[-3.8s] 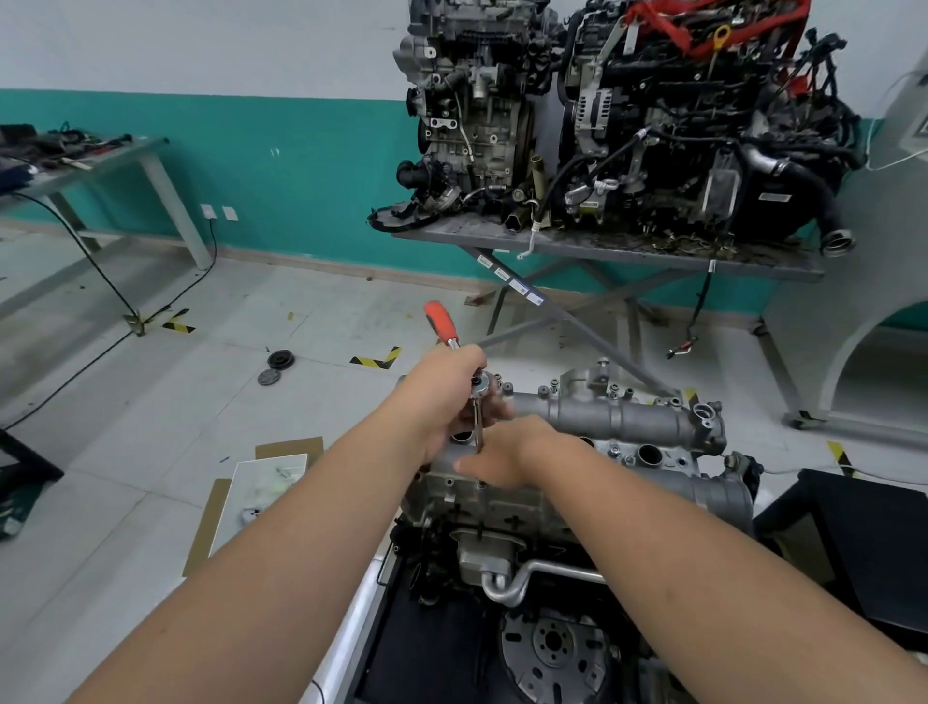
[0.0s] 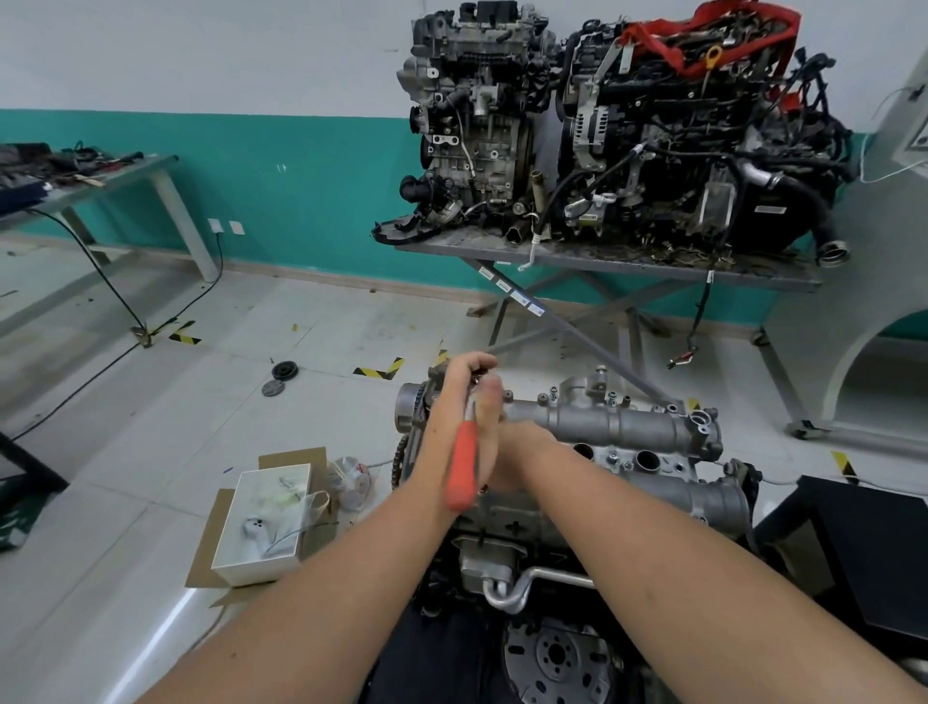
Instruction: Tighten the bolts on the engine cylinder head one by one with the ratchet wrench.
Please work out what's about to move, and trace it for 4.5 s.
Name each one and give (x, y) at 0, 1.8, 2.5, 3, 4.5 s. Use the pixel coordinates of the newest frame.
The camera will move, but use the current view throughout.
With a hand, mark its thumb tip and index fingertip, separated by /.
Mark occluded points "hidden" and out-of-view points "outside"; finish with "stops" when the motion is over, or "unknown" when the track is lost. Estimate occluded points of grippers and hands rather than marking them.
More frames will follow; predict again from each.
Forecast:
red-handled ratchet wrench with extension bar: (470, 415) (456, 350) (524, 415) (418, 368) (497, 347)
left hand: (497, 367)/(511, 363) (477, 349)/(488, 364) (530, 392)/(488, 397) (443, 352)/(490, 369) (500, 353)/(503, 384)
right hand: (471, 455)/(479, 443) (486, 452)/(482, 448) (467, 445)/(462, 424) (475, 456)/(484, 462) (473, 448)/(490, 459)

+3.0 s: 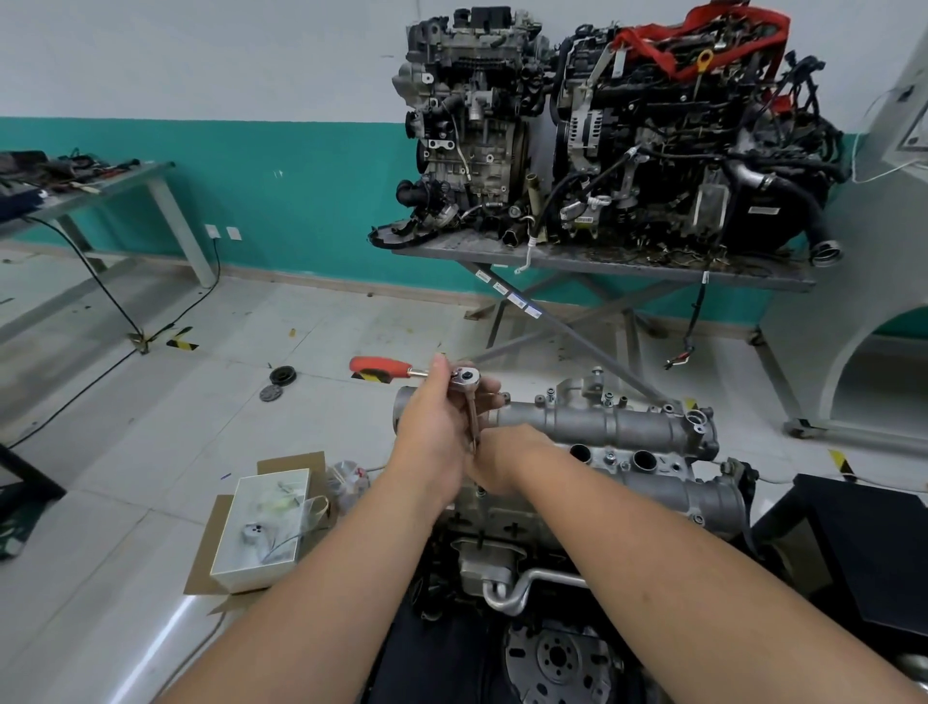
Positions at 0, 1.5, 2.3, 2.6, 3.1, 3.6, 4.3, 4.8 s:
red-handled ratchet wrench with extension bar: (415, 372) (494, 349) (490, 352) (535, 342) (656, 260) (719, 253) (694, 261) (619, 256)
left hand: (439, 355)/(487, 371) (497, 356)/(499, 386) (491, 362)/(501, 383) (530, 368)/(546, 373) (668, 290)/(680, 279) (742, 276)/(749, 269) (714, 280)/(722, 277) (640, 275)/(642, 269)
right hand: (473, 459)/(482, 465) (471, 450)/(487, 461) (475, 454)/(488, 477) (488, 447)/(499, 436) (604, 390)/(626, 413) (659, 368)/(673, 378) (643, 362)/(657, 374) (592, 358)/(616, 370)

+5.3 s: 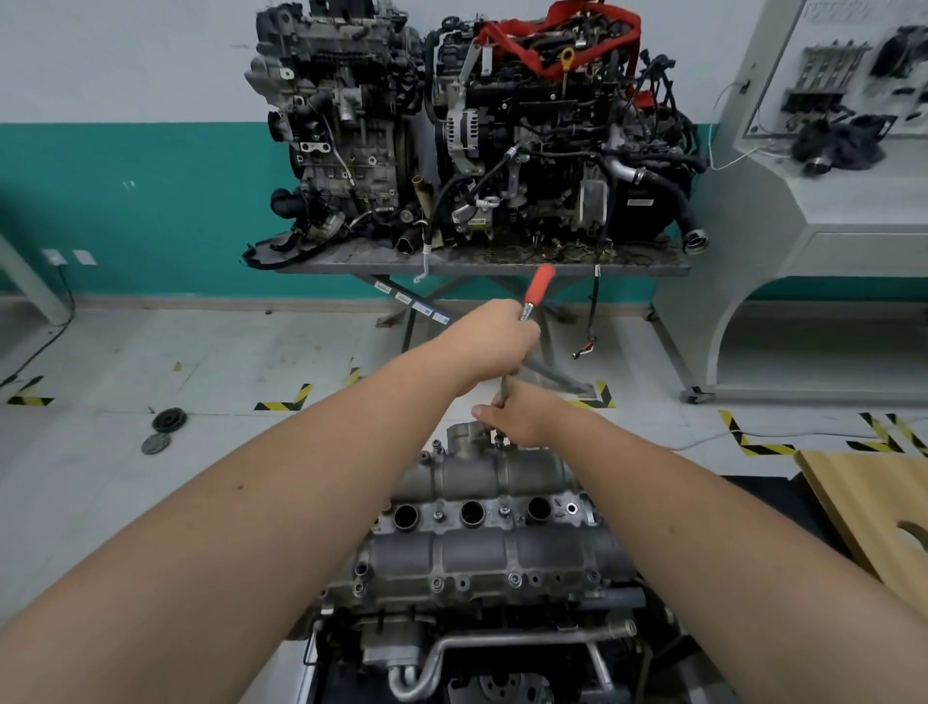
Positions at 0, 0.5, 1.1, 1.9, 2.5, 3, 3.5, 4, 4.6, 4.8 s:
red-handled ratchet wrench with extension bar: (528, 309) (547, 352) (500, 370) (546, 353) (467, 310) (489, 368) (437, 338) (556, 327) (450, 342) (448, 335)
left hand: (525, 327)/(525, 343) (537, 346)/(528, 337) (495, 382)/(494, 373) (503, 439)/(495, 436) (496, 427)/(499, 428) (494, 431)/(494, 417) (493, 424)/(499, 423) (495, 425)/(496, 421) (495, 425)/(498, 425) (494, 424)/(498, 430)
right hand: (473, 408)/(499, 424) (521, 384)/(509, 314) (500, 356)/(470, 331) (500, 311)/(473, 307) (474, 316)/(489, 341) (475, 338)/(457, 312) (438, 336)/(459, 319) (493, 311)/(492, 311) (462, 338)/(470, 327) (456, 324)/(468, 321)

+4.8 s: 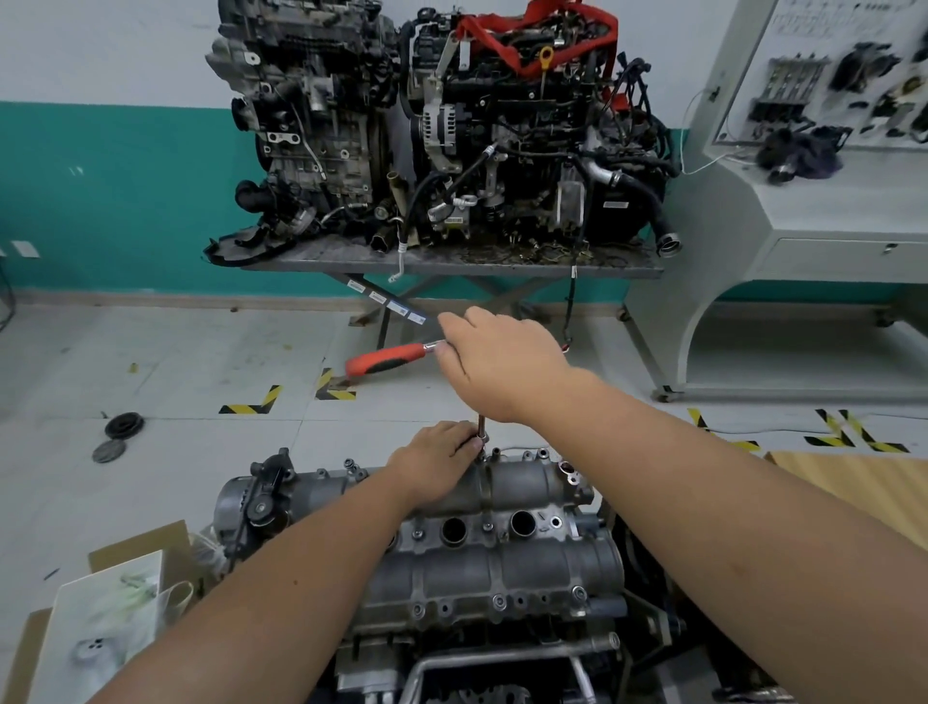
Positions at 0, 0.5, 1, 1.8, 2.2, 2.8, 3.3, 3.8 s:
red-handled ratchet wrench with extension bar: (429, 347) (546, 351) (446, 348) (534, 358) (429, 351) (451, 323) (503, 376) (444, 345)
left hand: (476, 436)/(480, 442) (477, 437)/(481, 433) (475, 443)/(481, 429) (476, 449)/(476, 436) (475, 452)/(476, 434) (477, 455)/(476, 435) stops
right hand: (438, 336)/(450, 331) (492, 321)/(493, 324) (458, 349)/(470, 336) (486, 321)/(473, 314) (445, 351)/(458, 346) (463, 327)/(464, 352) (469, 337)/(459, 316) (452, 340)/(466, 330)

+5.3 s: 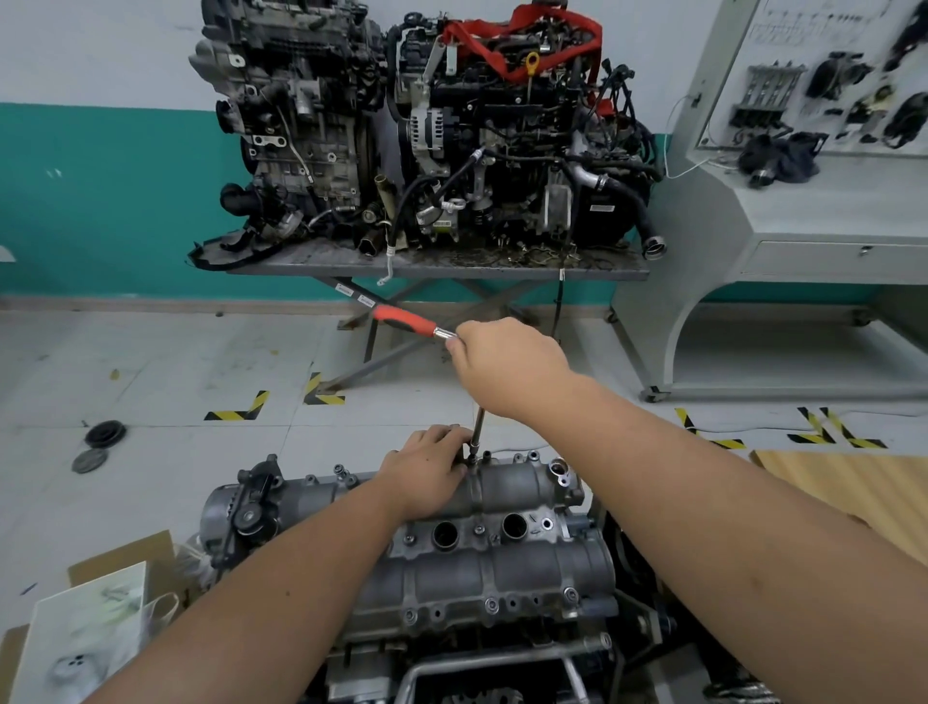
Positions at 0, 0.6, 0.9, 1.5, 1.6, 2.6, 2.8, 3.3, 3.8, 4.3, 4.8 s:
red-handled ratchet wrench with extension bar: (439, 332) (509, 384) (432, 351) (448, 330) (459, 329) (437, 336) (486, 327) (460, 403) (455, 323) (523, 336) (485, 398)
right hand: (452, 329)/(466, 348) (470, 342)/(456, 324) (456, 358)/(466, 338) (456, 339)/(456, 363) (445, 352)/(441, 360) (448, 330)/(459, 356) (459, 340)/(458, 351) (454, 360)/(446, 348) (463, 336)/(466, 361) (478, 344)/(469, 348) (460, 353)/(454, 329)

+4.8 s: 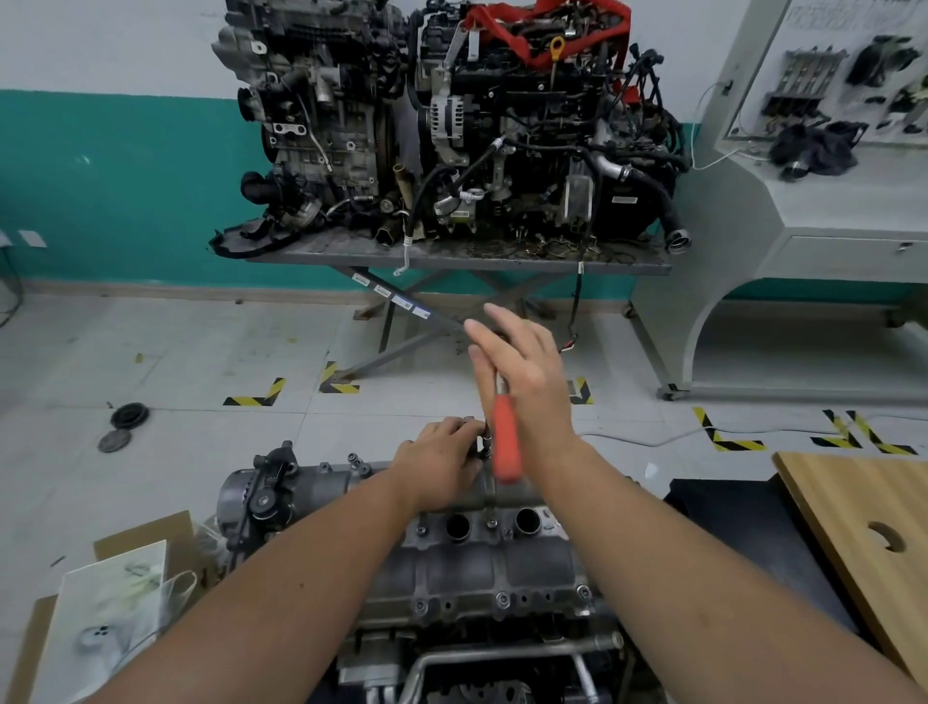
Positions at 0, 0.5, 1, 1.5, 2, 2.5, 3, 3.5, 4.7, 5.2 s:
red-handled ratchet wrench with extension bar: (502, 390) (476, 318) (482, 388) (454, 356) (450, 332) (558, 351) (448, 360) (471, 325) (483, 318) (456, 327)
right hand: (477, 344)/(471, 319) (482, 335)/(478, 351) (479, 352)/(463, 329) (461, 356)/(468, 325) (464, 328)/(477, 344) (508, 315)/(505, 320) (459, 358)/(466, 326) (468, 342)/(465, 355) (472, 333)/(470, 342) (467, 335)/(461, 354)

